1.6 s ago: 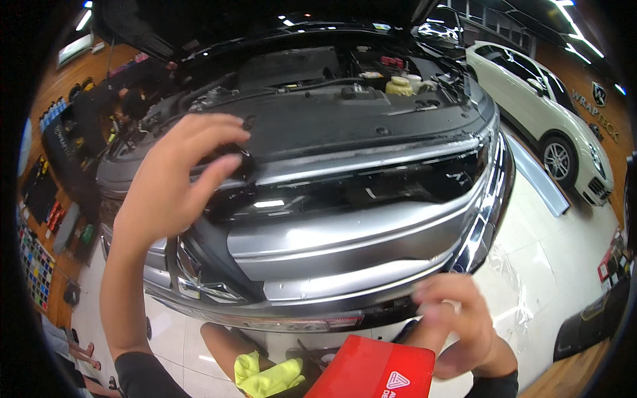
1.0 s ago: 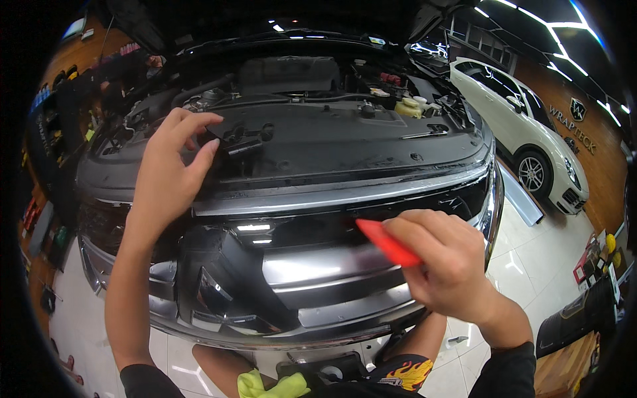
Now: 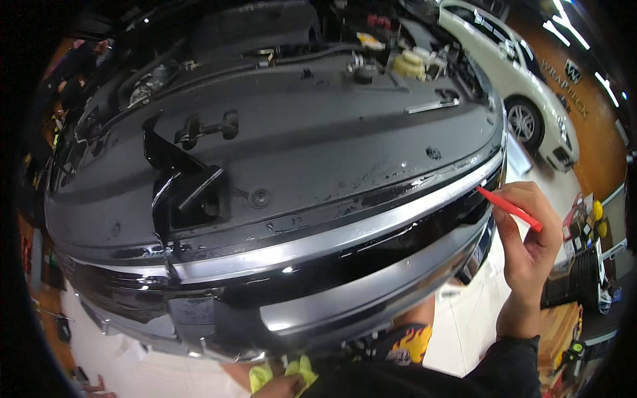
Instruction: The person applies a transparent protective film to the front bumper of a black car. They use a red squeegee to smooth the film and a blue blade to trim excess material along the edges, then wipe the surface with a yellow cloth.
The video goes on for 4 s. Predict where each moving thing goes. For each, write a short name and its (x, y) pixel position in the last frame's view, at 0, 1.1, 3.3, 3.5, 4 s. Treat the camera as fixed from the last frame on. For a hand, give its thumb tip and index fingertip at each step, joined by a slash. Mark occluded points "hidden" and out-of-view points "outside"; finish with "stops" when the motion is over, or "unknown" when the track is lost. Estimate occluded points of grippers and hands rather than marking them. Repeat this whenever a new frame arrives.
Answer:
red squeegee: (510, 209) (383, 259) (462, 205) stops
yellow cloth: (283, 375) (273, 388) (181, 207) (180, 206) (171, 202)
left hand: (304, 386)/(302, 382) (278, 396)/(273, 388) (216, 183)/(209, 160) (215, 181)/(207, 159) (203, 178)/(198, 158)
right hand: (500, 208)/(499, 194) (388, 275)/(370, 245) (472, 207)/(474, 183) (478, 210)/(482, 183) (478, 205)/(481, 179)

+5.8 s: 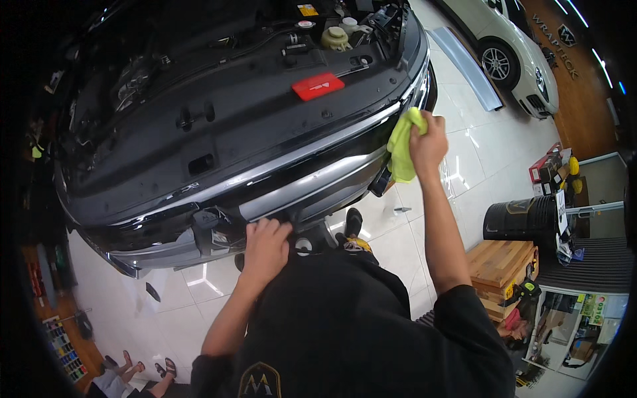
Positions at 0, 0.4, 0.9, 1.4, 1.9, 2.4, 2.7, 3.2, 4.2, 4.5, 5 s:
yellow cloth: (404, 145) (394, 144) (304, 204) (296, 231) (355, 172) (267, 211) (236, 154) (233, 87) stops
carbon-patterned utility knife with blue tip: (353, 70) (353, 70) (353, 70) (353, 70) (353, 70) (353, 70) (353, 70) (353, 70) (427, 106) (415, 121) (420, 105)
long strip of excess black film: (279, 218) (230, 275) (216, 264) (228, 268) (242, 263) (238, 268) hidden hidden hidden hidden hidden
left hand: (284, 245)/(285, 230) (227, 286)/(232, 276) (215, 278)/(219, 264) (222, 282)/(223, 268) (234, 277)/(234, 267) (238, 277)/(238, 261) (240, 277)/(240, 264) (238, 278)/(245, 272) (330, 125)/(337, 118) (371, 95)/(370, 85) (372, 99)/(374, 81)
right hand: (417, 121)/(425, 110) (381, 138)/(383, 126) (256, 204)/(263, 192) (302, 199)/(308, 191) (351, 134)/(360, 137) (206, 229)/(209, 217) (261, 83)/(254, 77) (308, 103)/(304, 94) (418, 126)/(419, 109) (408, 142)/(407, 130) (408, 114)/(406, 107)

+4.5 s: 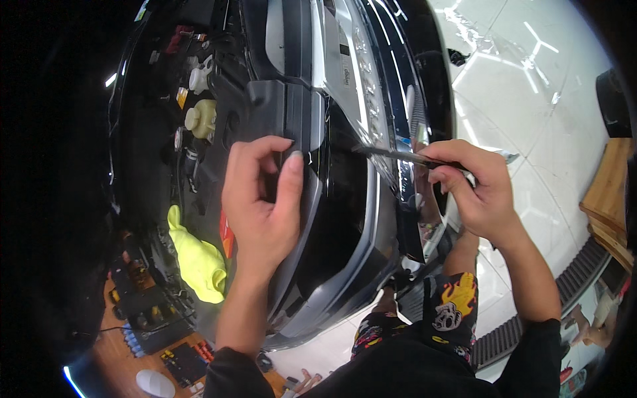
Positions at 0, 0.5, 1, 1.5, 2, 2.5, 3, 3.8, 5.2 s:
carbon-patterned utility knife with blue tip: (408, 157) (373, 135) (361, 129) (351, 128) (363, 124) (362, 129) (355, 125) (344, 118) (340, 93)
left hand: (295, 166)/(280, 152) (302, 175)/(272, 148) (292, 179)/(264, 154) (291, 183)/(265, 155) (287, 180)/(257, 154) (290, 176)/(258, 153) (288, 183)/(257, 159) (293, 186)/(263, 159) (295, 188)/(267, 160)
right hand: (438, 170)/(420, 154) (399, 121)/(376, 124) (382, 129)/(360, 134) (371, 113)/(351, 119) (372, 119)/(352, 124) (371, 122)/(354, 128) (365, 110)/(348, 115) (352, 100)/(336, 107) (356, 77)/(343, 87)

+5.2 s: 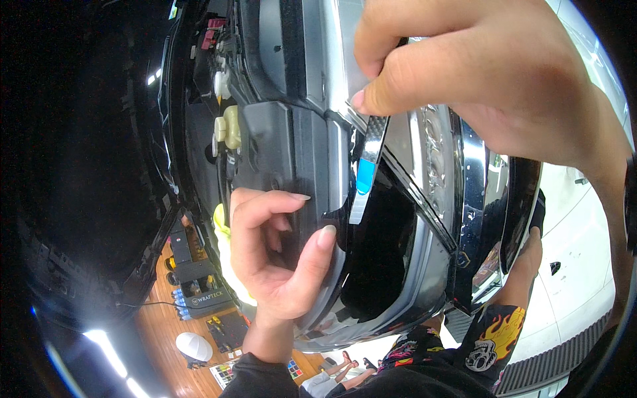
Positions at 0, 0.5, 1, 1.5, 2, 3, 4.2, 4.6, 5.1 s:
carbon-patterned utility knife with blue tip: (375, 134) (376, 121) (374, 106) (371, 96) (393, 87) (484, 167) (447, 207) (398, 146) (413, 153)
left hand: (329, 233)/(292, 200) (329, 234)/(291, 199) (329, 234)/(291, 200) (329, 234)/(291, 198) (333, 230)/(301, 198) (359, 179)/(342, 179) (341, 222)/(336, 222) (348, 221)/(339, 216) (352, 233)/(345, 230)
right hand: (413, 84)/(393, 102) (416, 80)/(396, 99) (418, 66)/(402, 86) (417, 58)/(404, 80) (441, 29)/(428, 49) (495, 205)/(493, 180) (441, 231)/(441, 216) (375, 187)/(399, 197) (376, 185)/(392, 203)

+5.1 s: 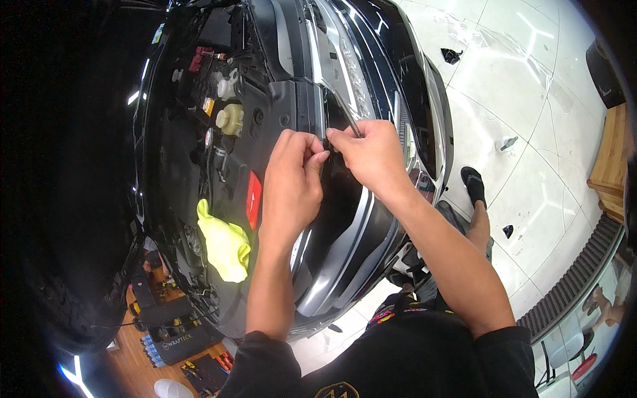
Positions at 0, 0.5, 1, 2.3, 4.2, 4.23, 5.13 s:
red squeegee: (254, 199) (254, 199) (254, 199) (254, 199) (374, 163) (372, 161) (371, 102)
carbon-patterned utility knife with blue tip: (347, 114) (350, 122) (347, 121) (241, 234) (257, 145) stops
left hand: (320, 155)/(316, 152) (316, 153)/(313, 149) (316, 169)/(315, 163) (242, 191)/(220, 167) (264, 202)/(257, 185) (264, 203)/(258, 185) (260, 209)/(259, 192)
right hand: (329, 133)/(340, 149) (330, 139)/(340, 156) (328, 140)/(340, 156) (269, 234)/(274, 232) (365, 192)/(352, 186) (365, 191)/(348, 185) (372, 125)/(345, 113)

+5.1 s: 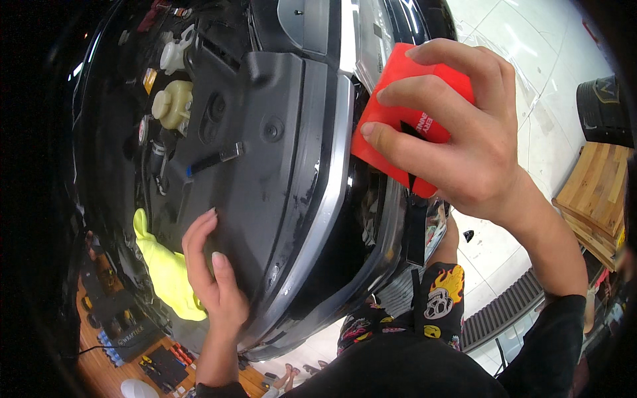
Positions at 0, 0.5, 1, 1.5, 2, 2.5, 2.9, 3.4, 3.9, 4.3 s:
red squeegee: (413, 119) (455, 136) (399, 196) (394, 189) (401, 172) (419, 123) (420, 76) (456, 154) (388, 125) (408, 282)
right hand: (401, 150)/(379, 132) (424, 162)/(411, 138) (384, 224)/(371, 226) (378, 217)/(365, 219) (421, 188)/(403, 156) (412, 148)/(386, 120) (423, 109)/(381, 80) (461, 174)/(450, 125) (396, 149)/(387, 115) (415, 270)/(405, 247)

